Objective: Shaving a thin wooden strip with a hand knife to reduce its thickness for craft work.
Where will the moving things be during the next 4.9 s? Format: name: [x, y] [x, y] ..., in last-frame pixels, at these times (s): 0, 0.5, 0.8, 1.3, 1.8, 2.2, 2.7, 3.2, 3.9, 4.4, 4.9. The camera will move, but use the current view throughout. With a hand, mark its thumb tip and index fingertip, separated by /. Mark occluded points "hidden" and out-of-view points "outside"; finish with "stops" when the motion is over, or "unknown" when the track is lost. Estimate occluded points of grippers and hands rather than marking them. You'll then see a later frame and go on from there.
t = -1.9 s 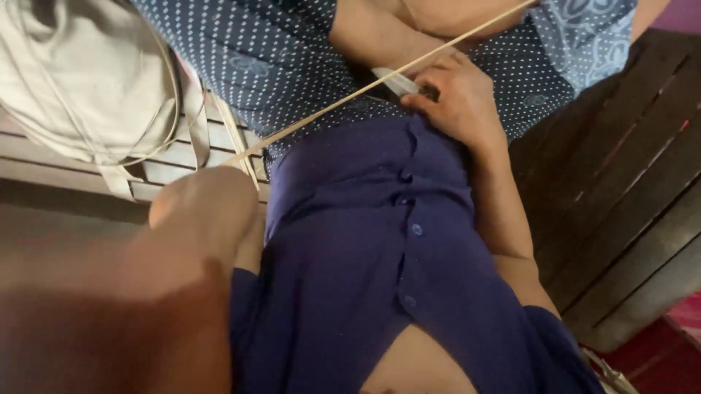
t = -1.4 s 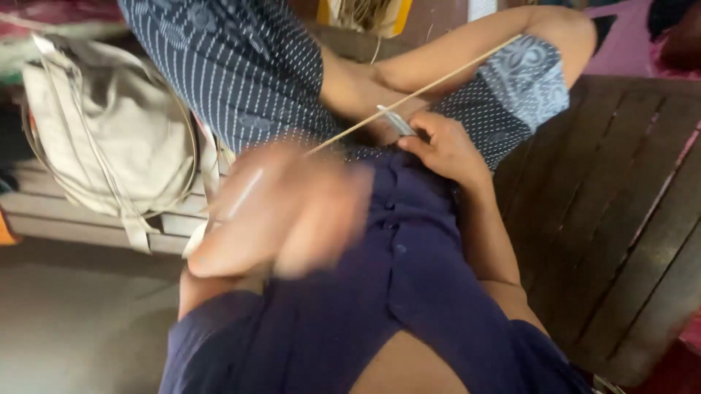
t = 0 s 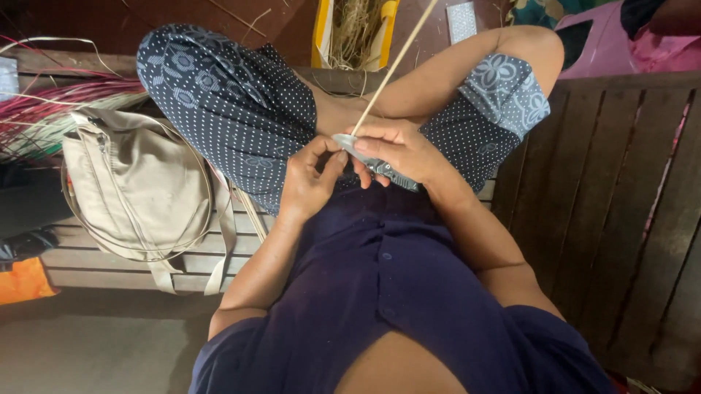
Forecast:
thin pale wooden strip: [394, 66] [388, 79] [377, 86] [361, 91] [328, 104] [344, 57] [370, 67] [372, 96] [385, 70] [371, 68] [374, 76]
hand knife with dark handle: [375, 164] [374, 161] [374, 152] [381, 116] [440, 45] [365, 155] [368, 155] [394, 123] [373, 155] [365, 163] [368, 154]
left hand: [343, 153]/[346, 152] [331, 169]/[338, 162] [327, 173]/[333, 167] [320, 171]/[325, 166] [297, 186]/[298, 184] [317, 141]/[321, 136] [326, 164]/[329, 154] [323, 186]/[325, 174] [332, 166]/[335, 154] [327, 167]/[328, 156] [327, 170]/[329, 161]
right hand: [358, 147]/[336, 132] [358, 146]/[339, 138] [358, 138]/[338, 132] [364, 101]/[346, 93] [413, 9]/[415, 23] [346, 129]/[322, 105] [352, 140]/[332, 139] [379, 104]/[361, 100] [360, 140]/[340, 138] [346, 145]/[336, 154] [351, 140]/[334, 141]

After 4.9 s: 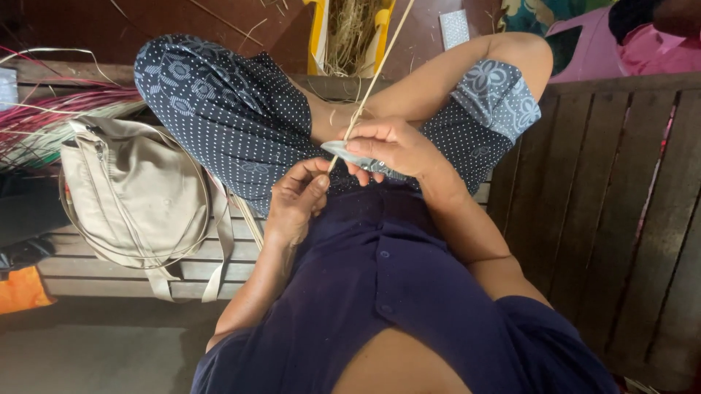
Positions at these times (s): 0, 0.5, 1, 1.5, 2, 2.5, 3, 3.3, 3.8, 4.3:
thin pale wooden strip: [371, 84] [370, 109] [368, 79] [369, 101] [366, 96] [359, 102] [344, 114] [326, 100] [350, 67] [355, 94]
hand knife with dark handle: [366, 161] [391, 129] [362, 160] [380, 136] [373, 148] [374, 135] [386, 96] [413, 39] [349, 156] [372, 132]
left hand: [326, 178]/[327, 168] [321, 194]/[323, 184] [324, 169]/[326, 160] [321, 188]/[322, 178] [318, 186]/[318, 176] [316, 191]/[318, 180] [305, 198]/[307, 187] [299, 192]/[301, 184] [314, 157]/[315, 153] [309, 182]/[311, 176]
right hand: [349, 148]/[332, 149] [374, 110]/[361, 117] [343, 148]/[328, 151] [366, 120]/[347, 118] [356, 132]/[342, 135] [358, 121]/[340, 115] [364, 77]/[359, 89] [390, 3]/[390, 24] [332, 144]/[314, 142] [355, 115]/[343, 123]

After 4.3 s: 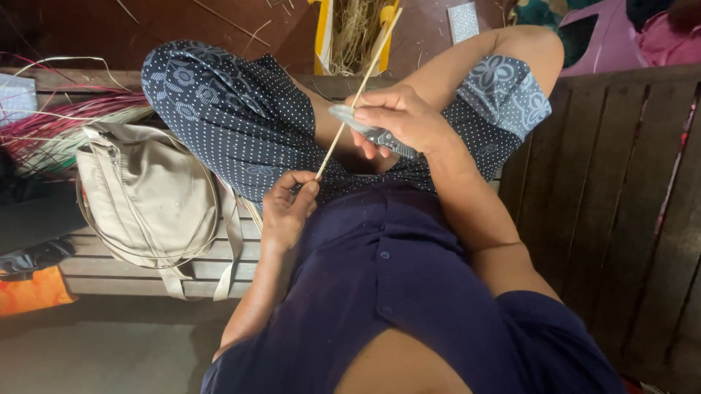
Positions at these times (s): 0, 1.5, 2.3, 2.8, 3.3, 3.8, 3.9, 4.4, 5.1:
thin pale wooden strip: [358, 95] [323, 139] [316, 144] [311, 167] [162, 100] [41, 100] [203, 59] [331, 78] [355, 63]
hand knife with dark handle: [375, 134] [363, 141] [361, 145] [389, 119] [440, 81] [423, 87] [422, 89] [364, 101] [359, 151]
left hand: [313, 184]/[316, 178] [298, 177]/[297, 175] [295, 175]/[292, 174] [290, 185]/[289, 185] [140, 172]/[161, 178] [28, 99]/[51, 91] [175, 77]/[192, 98] [324, 130]/[328, 133] [320, 151]/[325, 146]
right hand: [357, 117]/[346, 126] [343, 121]/[325, 118] [344, 122]/[327, 113] [374, 92]/[365, 96] [442, 42]/[429, 39] [414, 53]/[404, 49] [411, 59]/[400, 50] [350, 67]/[339, 64] [338, 124]/[332, 134]

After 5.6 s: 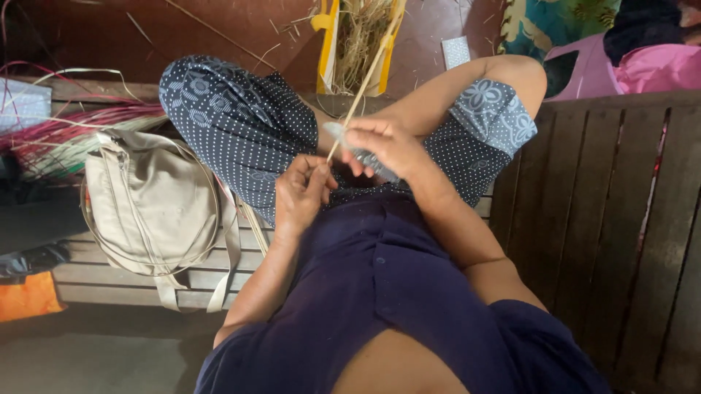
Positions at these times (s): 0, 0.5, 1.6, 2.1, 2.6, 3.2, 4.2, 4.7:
thin pale wooden strip: [364, 83] [362, 98] [322, 110] [313, 121] [284, 117] [355, 63] [365, 80] [378, 83]
hand knife with dark handle: [363, 154] [378, 124] [366, 78] [375, 50] [421, 37] [351, 155] [357, 163] [371, 151]
left hand: [322, 167]/[329, 164] [306, 192]/[313, 189] [274, 219]/[279, 218] [260, 237]/[265, 243] [250, 241]/[257, 241] [318, 141]/[323, 141] [327, 164]/[332, 161] [323, 179]/[328, 178]
right hand: [346, 138]/[339, 147] [368, 104]/[362, 112] [344, 60]/[341, 65] [358, 35]/[357, 43] [403, 9]/[400, 18] [337, 139]/[312, 119] [345, 149]/[329, 151] [358, 134]/[339, 137]

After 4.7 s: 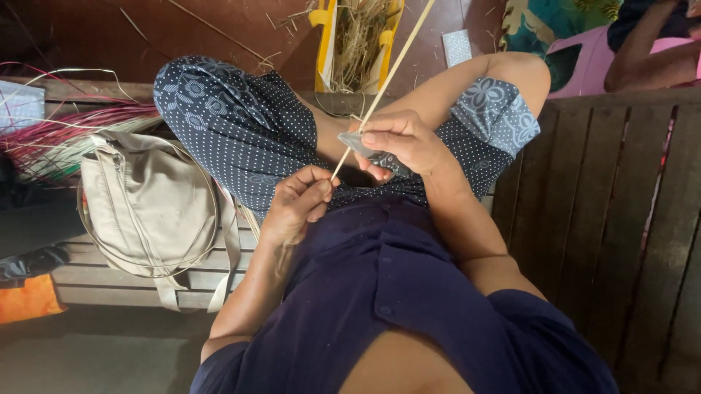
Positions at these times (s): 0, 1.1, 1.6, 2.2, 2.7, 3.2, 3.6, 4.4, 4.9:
thin pale wooden strip: [384, 86] [378, 108] [350, 108] [331, 120] [307, 107] [337, 82] [365, 81] [368, 84] [371, 88]
hand knife with dark handle: [379, 156] [402, 122] [390, 94] [393, 61] [403, 49] [357, 161] [355, 170] stops
left hand: [329, 184]/[335, 183] [309, 219]/[315, 217] [291, 226]/[297, 224] [271, 240]/[276, 236] [268, 223]/[270, 226] [310, 171]/[310, 165] [323, 176]/[323, 171] [330, 175]/[329, 169] [328, 188]/[328, 181]
right hand: [366, 140]/[346, 143] [395, 99]/[377, 89] [374, 73]/[366, 76] [374, 31]/[374, 45] [395, 13]/[393, 15] [340, 140]/[315, 124] [343, 156]/[318, 153] [346, 164]/[320, 155] [349, 159]/[328, 157]

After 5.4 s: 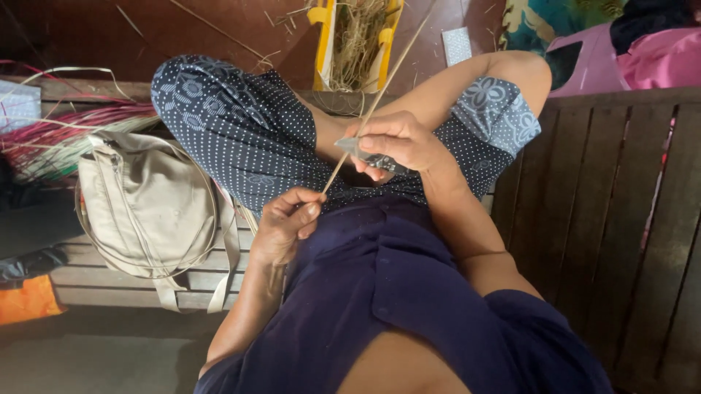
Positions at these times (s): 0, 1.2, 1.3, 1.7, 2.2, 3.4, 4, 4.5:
thin pale wooden strip: [379, 96] [382, 88] [383, 89] [389, 103] [371, 86] [380, 85] [374, 80] [390, 80]
hand knife with dark handle: [375, 160] [367, 166] [371, 163] [399, 135] [358, 174] [369, 156] [364, 167] [370, 166]
left hand: [318, 208]/[320, 200] [326, 183]/[330, 185] [325, 188]/[330, 190] [319, 205]/[323, 206] [326, 172]/[330, 174] [328, 181]/[332, 182] [329, 172]/[333, 172] [332, 183]/[335, 185]
right hand: [366, 144]/[340, 136] [358, 153]/[334, 145] [361, 150]/[342, 150] [384, 117]/[382, 129] [345, 162]/[323, 161] [362, 143]/[346, 144] [352, 150]/[333, 149] [359, 154]/[344, 157]

